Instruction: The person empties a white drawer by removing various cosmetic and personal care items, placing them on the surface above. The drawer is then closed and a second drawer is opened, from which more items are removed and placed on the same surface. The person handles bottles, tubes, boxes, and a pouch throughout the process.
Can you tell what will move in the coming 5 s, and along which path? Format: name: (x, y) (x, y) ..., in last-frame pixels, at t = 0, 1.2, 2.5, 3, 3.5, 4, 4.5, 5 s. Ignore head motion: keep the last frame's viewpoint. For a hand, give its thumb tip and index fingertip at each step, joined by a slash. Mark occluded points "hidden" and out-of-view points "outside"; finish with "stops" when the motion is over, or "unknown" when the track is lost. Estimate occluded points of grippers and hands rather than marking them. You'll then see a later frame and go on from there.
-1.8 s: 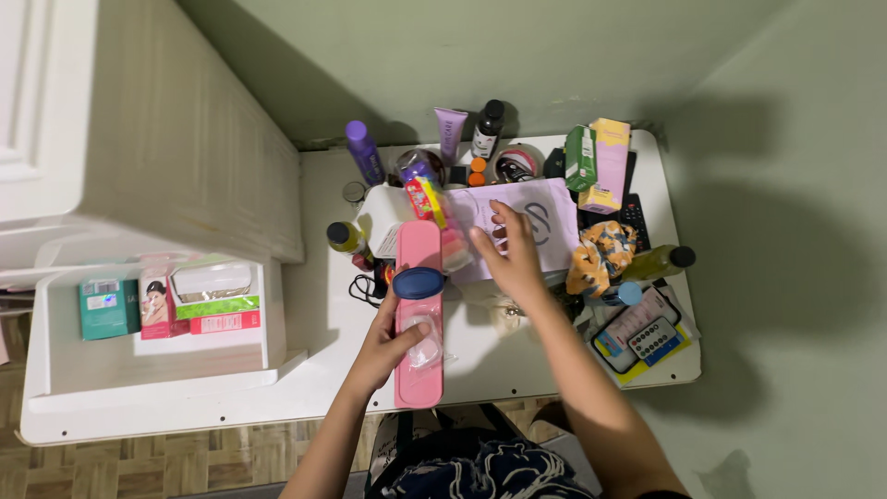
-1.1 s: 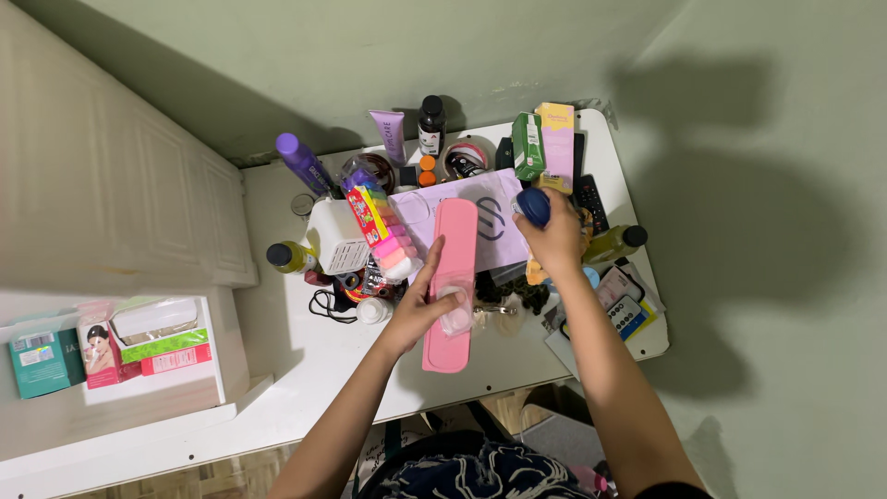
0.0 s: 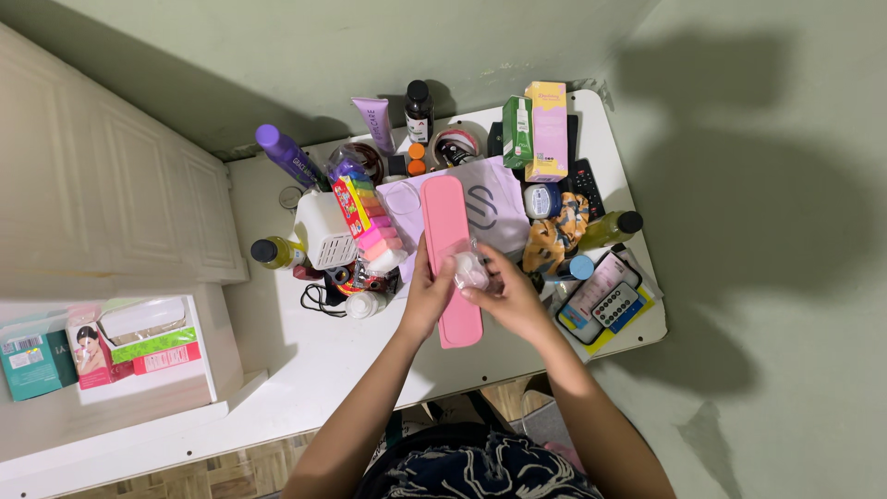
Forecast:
long pink plastic case: (452, 262) (461, 352) (451, 354) hidden hidden hidden hidden (391, 375)
small clear plastic packet: (471, 270) (448, 295) (448, 295) hidden hidden hidden hidden hidden
white and green wipes pack: (147, 328) (147, 328) (147, 328) (147, 328) (174, 336) (177, 341) (141, 367) (87, 438)
left hand: (451, 259)/(435, 228) (462, 351)/(473, 323) (400, 393)/(392, 356) (154, 448)/(121, 433) (112, 423)/(94, 405) (164, 370)/(171, 357) (128, 378)/(140, 359) (55, 449)/(78, 413)
right hand: (465, 295)/(476, 249) (526, 321)/(512, 311) (459, 336)/(467, 312) (192, 367)/(178, 351) (206, 358)/(190, 342) (203, 375)/(186, 359) (156, 400)/(154, 375) (132, 392)/(131, 357)

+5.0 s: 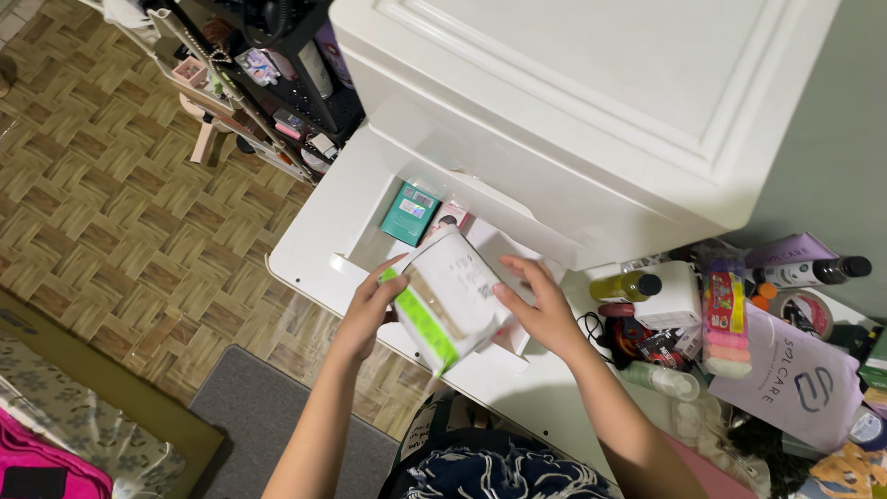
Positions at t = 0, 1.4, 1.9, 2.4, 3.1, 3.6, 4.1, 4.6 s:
white and green wipes pack: (443, 298) (654, 199) (624, 203) (637, 212) stops
slim coral pink box: (507, 337) (507, 337) (507, 337) (507, 337) (456, 301) (468, 289) (414, 320) (408, 326)
left hand: (403, 281)/(408, 259) (597, 251)/(603, 216) (581, 254)/(581, 220) (597, 293)/(606, 259) (439, 324)/(424, 288) (423, 312)/(410, 286) (402, 298)/(417, 291) (401, 303)/(413, 295)
right hand: (496, 292)/(500, 261) (632, 212)/(691, 168) (597, 222)/(631, 188) (643, 236)/(668, 209) (469, 312)/(459, 289) (476, 304)/(468, 269) (454, 254)/(462, 249) (446, 236)/(481, 222)

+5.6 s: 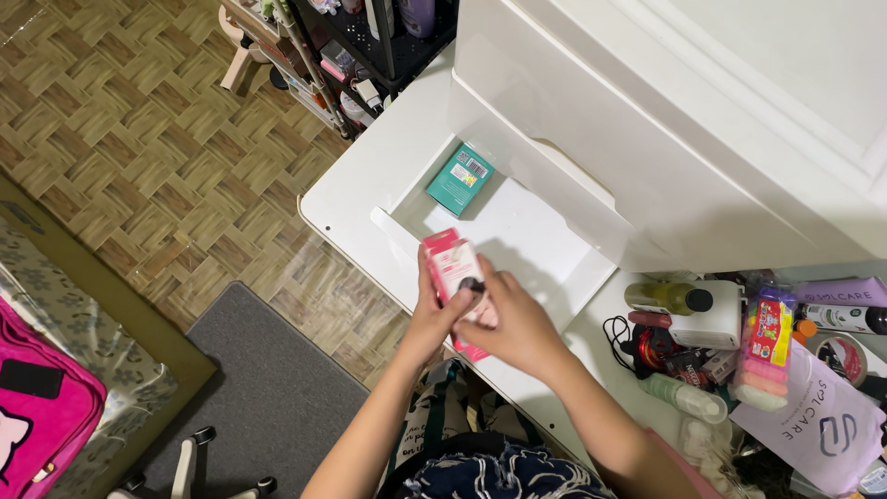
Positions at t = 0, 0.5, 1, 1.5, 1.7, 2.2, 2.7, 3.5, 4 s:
slim coral pink box: (441, 284) (406, 258) (391, 258) (384, 263) (381, 264) (426, 272) (598, 328) (757, 401) (672, 424)
pink box with woman's face: (464, 294) (430, 313) (416, 311) (411, 315) (407, 315) (452, 347) (631, 434) outside (784, 493)
teal and white box: (460, 179) (460, 179) (477, 176) (474, 167) (484, 176) (529, 265) (851, 462) (841, 404) (841, 404)
left hand: (466, 291)/(429, 253) (429, 306)/(412, 266) (415, 305)/(398, 267) (409, 309)/(394, 271) (408, 309)/(391, 272) (438, 336)/(437, 293) (588, 406)/(590, 352) (757, 474)/(736, 397) (700, 423)/(685, 370)
right hand: (461, 331)/(480, 253) (471, 205)/(492, 196) (464, 198)/(521, 171) (446, 187)/(508, 157) (455, 204)/(509, 162) (527, 318)/(532, 237) (790, 498)/(884, 441) (763, 469)/(791, 434) outside/(742, 459)

